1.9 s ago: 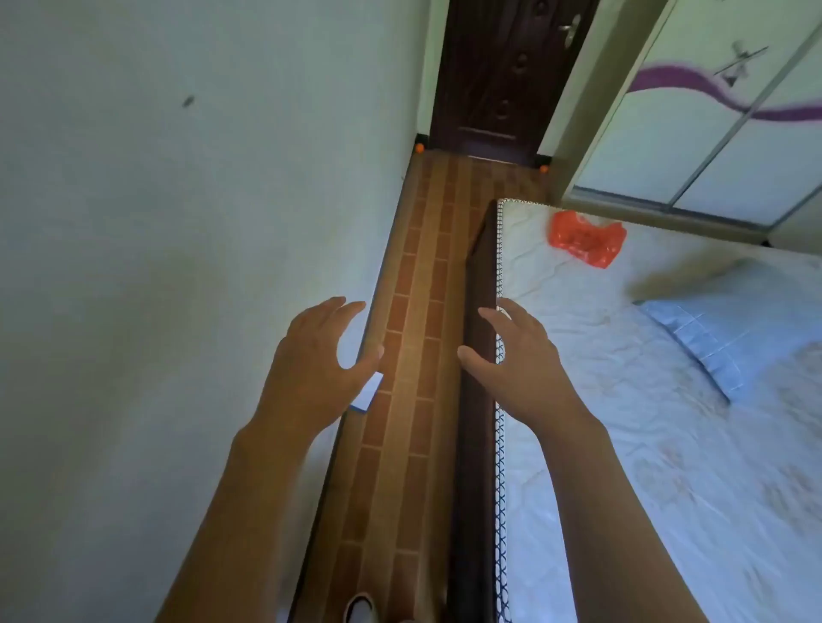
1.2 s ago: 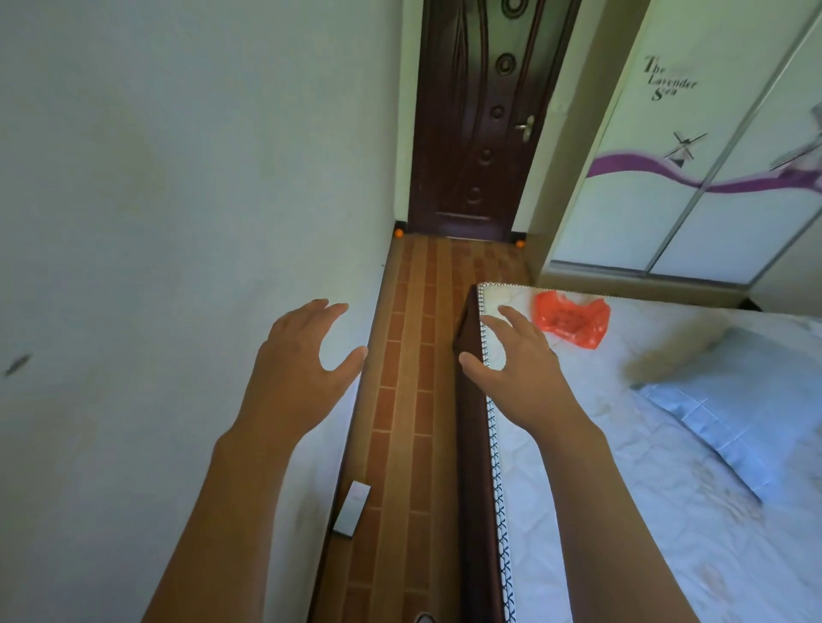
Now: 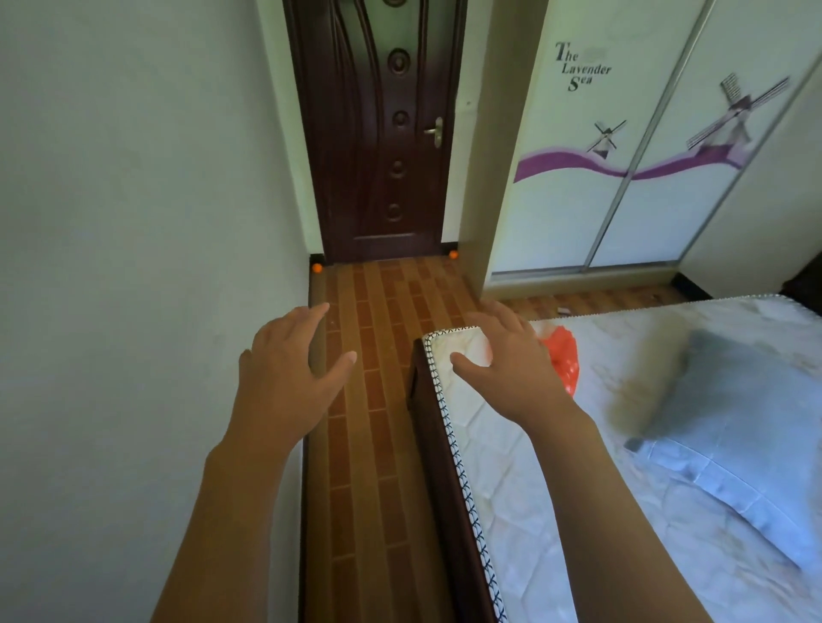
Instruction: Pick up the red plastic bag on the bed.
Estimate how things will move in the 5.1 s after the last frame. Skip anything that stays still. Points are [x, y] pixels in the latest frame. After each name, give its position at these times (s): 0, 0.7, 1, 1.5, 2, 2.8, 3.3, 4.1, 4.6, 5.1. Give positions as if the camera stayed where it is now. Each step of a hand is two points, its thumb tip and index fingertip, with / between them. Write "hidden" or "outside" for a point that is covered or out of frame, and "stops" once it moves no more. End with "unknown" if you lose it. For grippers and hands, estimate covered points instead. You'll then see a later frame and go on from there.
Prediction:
left hand: [354, 350]/[323, 307] [399, 217]/[378, 206] [407, 199]/[392, 193] [391, 182]/[383, 177] [367, 154]/[365, 150] [362, 108]/[358, 111] [389, 107]/[390, 106] [468, 107]/[475, 106] [521, 120]/[530, 122] [567, 157]/[578, 156]
right hand: [453, 352]/[466, 313] [454, 235]/[468, 217] [454, 213]/[462, 199] [435, 192]/[441, 185] [402, 164]/[406, 162] [396, 116]/[404, 118] [417, 116]/[428, 115] [478, 121]/[496, 124] [535, 142]/[554, 147] [565, 182]/[585, 192]

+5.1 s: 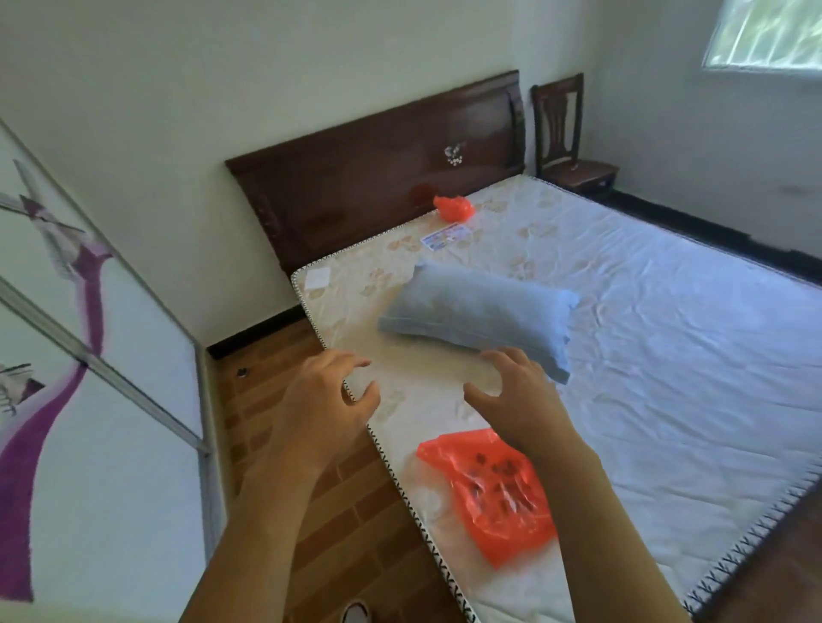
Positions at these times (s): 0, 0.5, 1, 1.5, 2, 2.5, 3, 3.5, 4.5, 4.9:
red plastic bag: [495, 492] [495, 492] [495, 492] [495, 492] [495, 492] [497, 476] [488, 475] [469, 455] [389, 373] [336, 389]
left hand: [375, 381]/[368, 359] [374, 313]/[378, 302] [378, 307]/[385, 299] [421, 392]/[425, 381] [425, 471]/[435, 448] [419, 472]/[430, 457] [417, 465]/[433, 441] [429, 410]/[431, 399] [349, 341]/[339, 333] [331, 370]/[334, 342]
right hand: [465, 384]/[483, 352] [446, 335]/[469, 316] [437, 341]/[461, 331] [466, 437]/[485, 441] [477, 515]/[501, 514] [495, 533]/[497, 535] [511, 499]/[512, 494] [536, 478]/[535, 476] [449, 422]/[460, 398] [361, 385]/[351, 375]

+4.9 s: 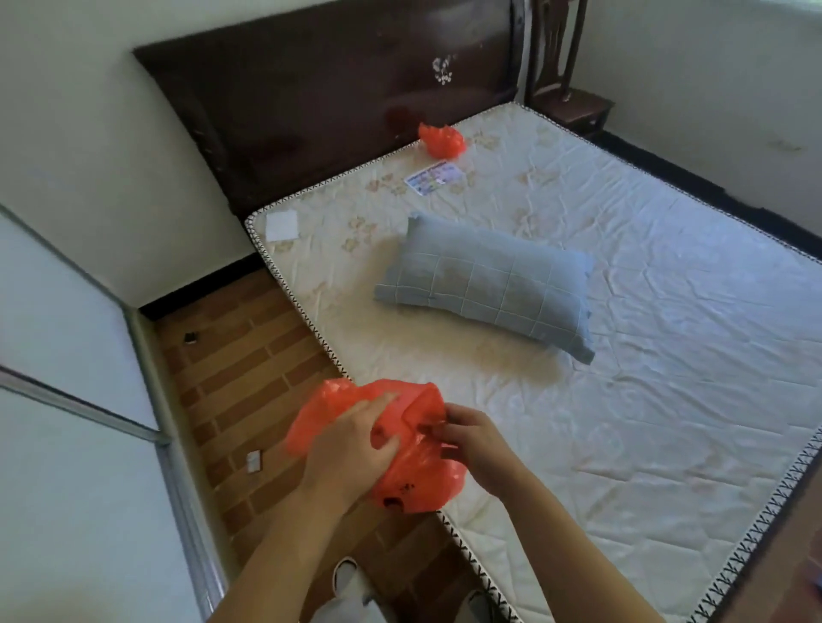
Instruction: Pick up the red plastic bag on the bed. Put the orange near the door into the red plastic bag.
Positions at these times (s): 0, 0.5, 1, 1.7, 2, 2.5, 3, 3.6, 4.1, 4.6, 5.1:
red plastic bag: [398, 443] [329, 406] [229, 379] [105, 466] [28, 582] outside outside outside outside outside outside
left hand: [402, 431]/[396, 384] [299, 387]/[294, 403] [171, 378]/[177, 380] [48, 496]/[43, 476] outside outside unknown
right hand: [434, 436]/[418, 422] [328, 396]/[324, 401] [179, 386]/[167, 367] [74, 486]/[30, 493] outside outside unknown

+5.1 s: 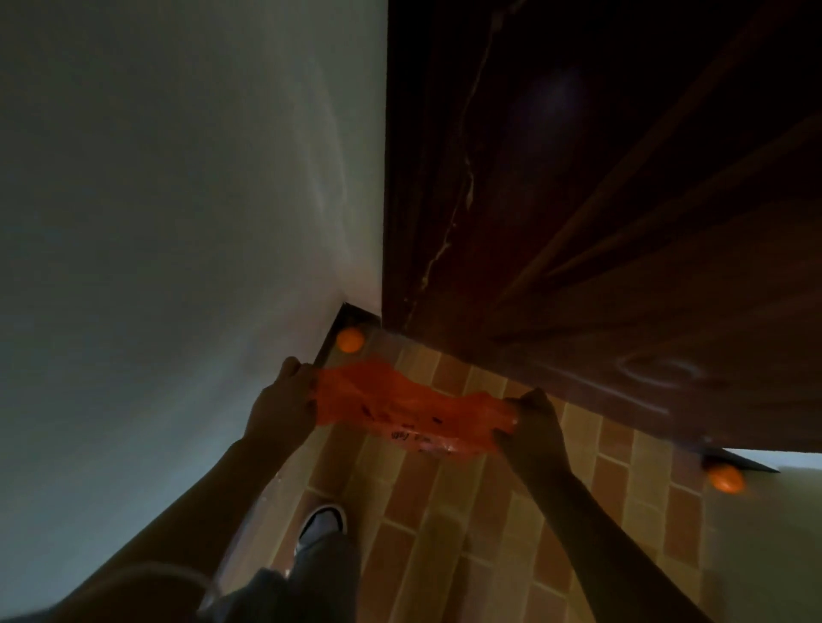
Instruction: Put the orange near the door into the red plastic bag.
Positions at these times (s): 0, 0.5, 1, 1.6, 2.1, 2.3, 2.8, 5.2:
red plastic bag: [411, 411] [393, 390] [393, 398] [419, 402] [414, 415] [407, 435] [425, 430] hidden
left hand: [318, 403]/[315, 387] [340, 383]/[329, 379] [336, 378]/[329, 370] [390, 424]/[393, 418] [409, 453]/[421, 446] [417, 409]/[425, 388] [387, 408]/[398, 410] unknown
right hand: [503, 439]/[498, 429] [444, 396]/[458, 364] [424, 389]/[419, 377] [443, 391]/[444, 378] [446, 383]/[443, 358] [423, 385]/[420, 366] [442, 388]/[424, 378] unknown

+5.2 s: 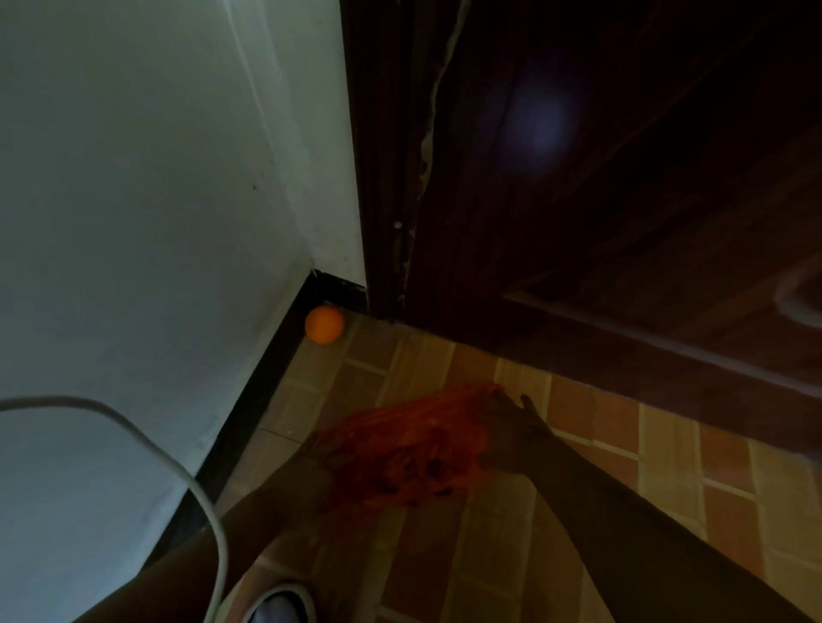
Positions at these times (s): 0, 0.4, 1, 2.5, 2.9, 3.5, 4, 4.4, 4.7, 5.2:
red plastic bag: hidden [388, 436] [395, 442] [591, 398] outside hidden outside outside outside outside
orange: [324, 324] [324, 324] [333, 335] [551, 384] outside hidden outside outside outside outside

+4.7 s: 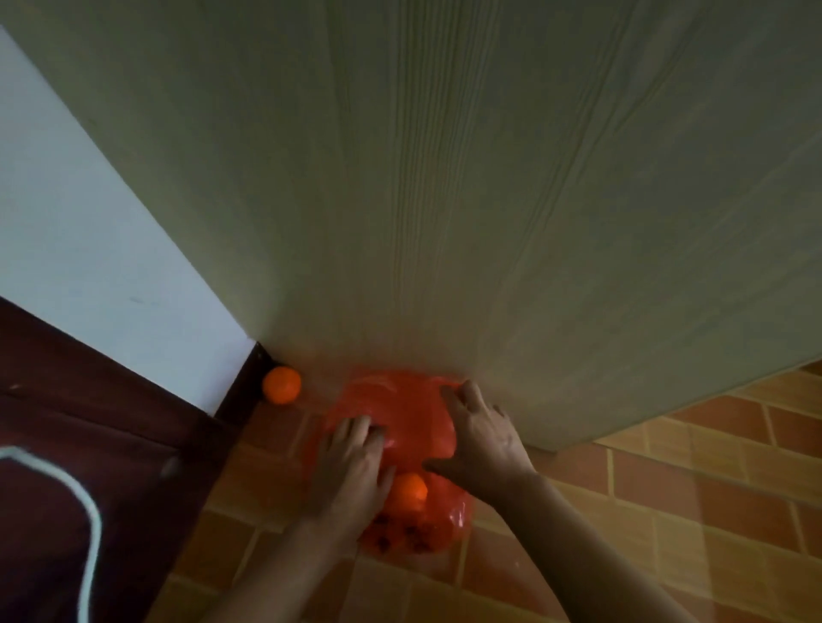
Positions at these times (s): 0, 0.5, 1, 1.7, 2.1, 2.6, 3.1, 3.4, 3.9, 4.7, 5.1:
red plastic bag: [398, 456] [403, 496] [399, 501] [407, 524] [419, 525] [402, 521] [402, 521] [402, 521] [407, 517] [410, 522] [402, 526]
orange: [407, 492] [418, 535] stops
orange: [281, 384] [281, 384] [281, 384] [281, 384] [281, 384] [281, 384] [287, 385] [291, 404] [424, 526] [411, 530] [411, 530]
left hand: [391, 482]/[382, 444] [372, 535]/[365, 490] [384, 542]/[358, 449] [385, 544]/[384, 494] [349, 580]/[345, 512] [344, 446]/[333, 417] [302, 412]/[288, 370] [299, 425]/[289, 387] [426, 558]/[435, 495] [368, 563]/[367, 509] [353, 529]/[361, 488]
right hand: [421, 463]/[439, 384] [458, 499]/[459, 433] [417, 531]/[404, 443] [446, 534]/[415, 486] [493, 516]/[470, 481] [449, 480]/[434, 438] [461, 492]/[454, 444] [476, 493]/[464, 446] [484, 474]/[477, 451] [477, 458]/[472, 456] [454, 461]/[451, 461]

